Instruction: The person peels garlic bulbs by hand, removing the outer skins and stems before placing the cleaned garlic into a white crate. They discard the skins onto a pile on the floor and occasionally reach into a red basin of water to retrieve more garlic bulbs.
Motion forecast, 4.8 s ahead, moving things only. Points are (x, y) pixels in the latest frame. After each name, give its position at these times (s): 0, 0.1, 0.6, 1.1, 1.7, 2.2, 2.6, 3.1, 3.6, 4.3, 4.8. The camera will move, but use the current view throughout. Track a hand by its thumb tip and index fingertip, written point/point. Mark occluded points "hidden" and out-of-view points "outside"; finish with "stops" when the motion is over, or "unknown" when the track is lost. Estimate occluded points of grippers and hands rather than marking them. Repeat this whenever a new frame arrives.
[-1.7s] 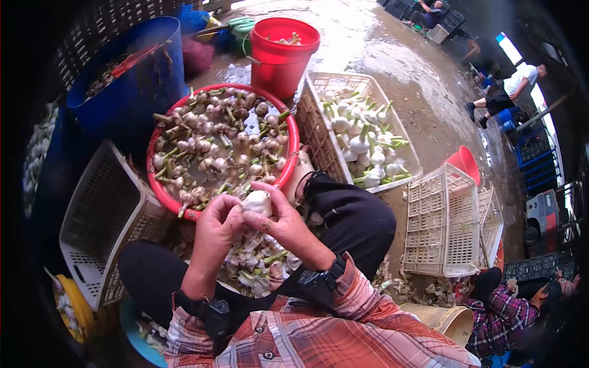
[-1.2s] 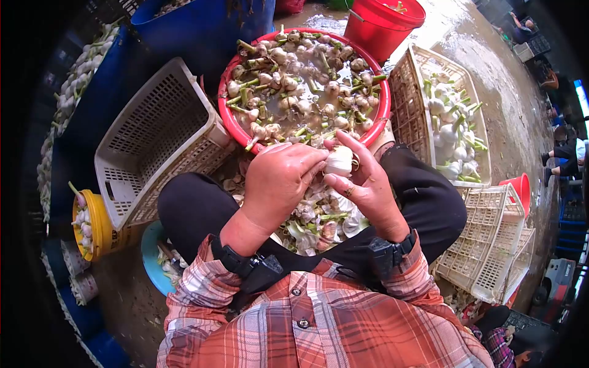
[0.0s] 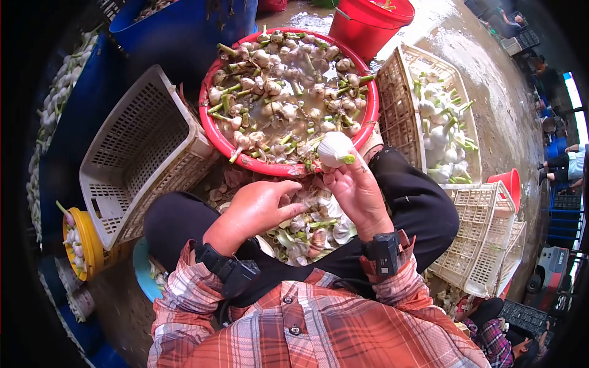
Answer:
white garlic bulb with green stem: (335, 149) (328, 152) (300, 151) (396, 91) hidden hidden hidden hidden hidden hidden hidden
round garlic bulb: hidden hidden hidden hidden (284, 110) (298, 154) (302, 159) (309, 162) (309, 168) (320, 153) (307, 158)
left hand: (301, 209)/(294, 181) (316, 196)/(299, 143) (303, 169)/(302, 132) (309, 157)/(315, 146) (259, 143)/(266, 135) (282, 151)/(282, 143) (289, 151)/(283, 149) (276, 154)/(275, 147) (297, 162)/(288, 155) (285, 162)/(290, 153) (289, 157)/(282, 155)
right hand: (353, 154)/(337, 142) (342, 160)/(337, 148) (325, 172)/(338, 144) (411, 93)/(411, 95) (284, 118)/(284, 104) (301, 160)/(302, 137) (309, 167)/(309, 140) (312, 170)/(318, 141) (307, 178)/(310, 149) (329, 157)/(328, 145) (299, 176)/(320, 158)

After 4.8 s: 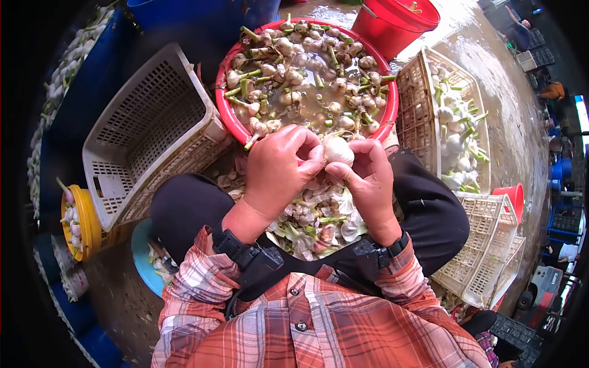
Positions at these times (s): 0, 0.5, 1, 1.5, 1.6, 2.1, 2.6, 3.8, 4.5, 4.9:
round garlic bulb: (337, 152) (348, 151) (339, 141) (165, 116) stops
small garlic bulb with green stem: (260, 129) (260, 129) (260, 129) (258, 126) (258, 134) (303, 135) (322, 154) (322, 152) (250, 75) (135, 164)
left hand: (318, 149)/(310, 145) (324, 173)/(323, 149) (315, 175)/(308, 162) (284, 171)/(274, 169) (279, 171)/(273, 169) (293, 145)/(293, 120) (301, 144)/(302, 143) (301, 142)/(303, 140) (291, 186)/(288, 179) (279, 165)/(280, 151)
right hand: (325, 170)/(348, 153) (382, 146)/(362, 137) (347, 142)/(345, 119) (263, 133)/(249, 117) (260, 135)/(246, 131) (299, 147)/(306, 122) (332, 162)/(330, 140) (322, 168)/(328, 144) (291, 80)/(282, 75) (291, 128)/(293, 127)

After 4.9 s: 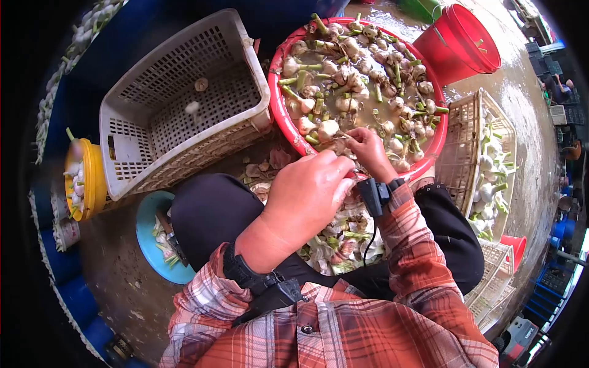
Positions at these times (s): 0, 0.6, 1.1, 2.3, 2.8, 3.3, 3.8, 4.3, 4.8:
garlic bulb with long green stem: (341, 145) (410, 177) (412, 188) (410, 206) (408, 209) (403, 186) (414, 184) (411, 179) (422, 188)
left hand: (347, 191)/(351, 176) (393, 190)/(404, 161) (381, 169)/(380, 162) (398, 205)/(405, 200) (394, 203)/(408, 196) (379, 168)/(384, 162) (362, 147)/(371, 141) (385, 184)/(388, 173) (381, 167)/(380, 167)
right hand: (345, 139)/(346, 137) (407, 190)/(412, 162) (423, 204)/(425, 170) (397, 218)/(403, 176) (395, 226)/(404, 170) (387, 221)/(423, 169) (433, 190)/(415, 169) (414, 195)/(412, 174) (431, 207)/(418, 178)

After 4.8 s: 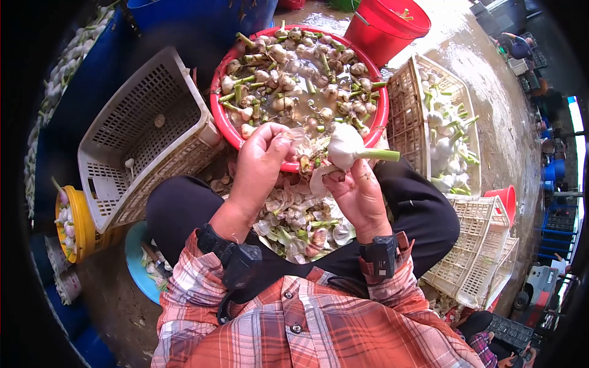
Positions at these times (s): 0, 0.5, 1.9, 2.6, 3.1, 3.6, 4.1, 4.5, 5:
garlic bulb with long green stem: (346, 147) (320, 165) hidden hidden hidden hidden hidden hidden hidden
large garlic bulb with thick stem: hidden hidden (325, 101) (298, 144) (309, 151) (303, 179) (356, 168) (349, 171) (332, 183)
left hand: (289, 135)/(292, 137) (308, 145)/(313, 143) (299, 147)/(308, 138) (294, 132)/(292, 123) (289, 144)/(287, 140) (296, 146)/(305, 135) (241, 128)/(251, 102) (322, 168)/(329, 148) (317, 169)/(322, 159)
right hand: (358, 161)/(341, 141) (332, 178)/(328, 147) (319, 112)/(324, 92) (297, 150)/(300, 129) (303, 163)/(317, 136) (360, 157)/(330, 137) (385, 153)/(353, 145) (342, 186)/(347, 136) (324, 209)/(321, 140)

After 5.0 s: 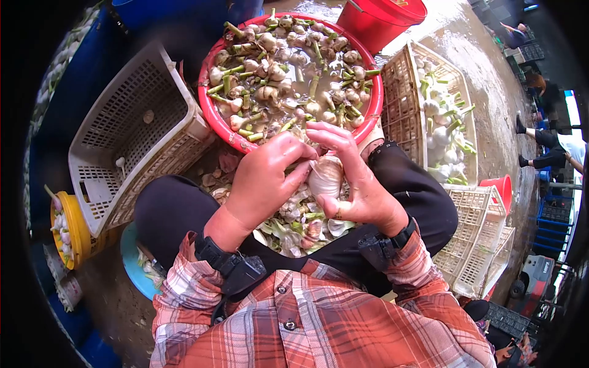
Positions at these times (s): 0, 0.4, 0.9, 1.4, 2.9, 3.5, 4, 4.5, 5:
large garlic bulb with thick stem: (326, 178) (315, 175) (327, 154) (331, 136) (344, 144) (411, 15) outside stops
garlic bulb with thick green stem: hidden hidden hidden hidden hidden hidden (270, 69) (282, 113) (337, 142)
left hand: (310, 164)/(314, 153) (305, 156)/(314, 146) (290, 140)/(295, 129) (277, 119)/(287, 115) (319, 171)/(319, 140) (315, 170)/(313, 169) (267, 136)/(268, 114) (287, 123)/(272, 103) (269, 123)/(264, 108)
right hand: (318, 206)/(312, 133) (301, 195)/(307, 122) (305, 168)/(322, 127) (343, 145)/(327, 125) (366, 153)/(344, 138) (440, 14)/(407, 5) (260, 73)/(278, 62) (275, 138)/(288, 93) (320, 166)/(344, 118)

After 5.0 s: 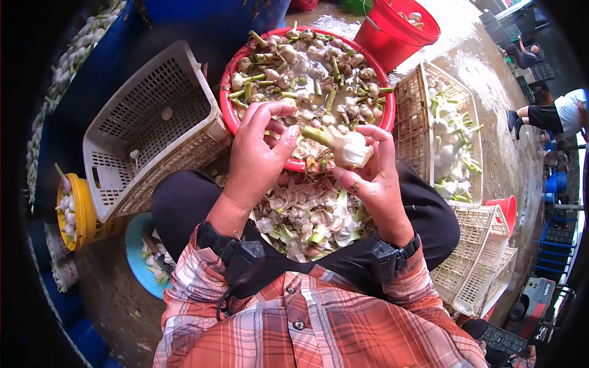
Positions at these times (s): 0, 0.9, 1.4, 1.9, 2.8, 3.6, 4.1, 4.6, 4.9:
garlic bulb with thick green stem: (352, 150) (329, 173) (323, 157) (325, 147) (346, 135) (432, 4) (407, 13) stops
unpeeled garlic bulb: (287, 103) (287, 103) (287, 103) (287, 103) (287, 103) (287, 103) (280, 103) (307, 105) (312, 126)
left hand: (292, 128)/(288, 115) (310, 151)/(304, 144) (308, 140)/(311, 133) (292, 124)/(303, 123) (298, 120)/(302, 115) (309, 139)/(313, 134) (297, 135)/(302, 126) (292, 126)/(291, 108) (301, 125)/(300, 113)
right hand: (335, 171)/(359, 129) (320, 194)/(326, 146) (317, 158)/(325, 133) (315, 165)/(315, 139) (359, 136)/(343, 127) (422, 23)/(408, 26) (283, 114)/(278, 90) (323, 105)/(319, 98) (319, 134)/(325, 114)

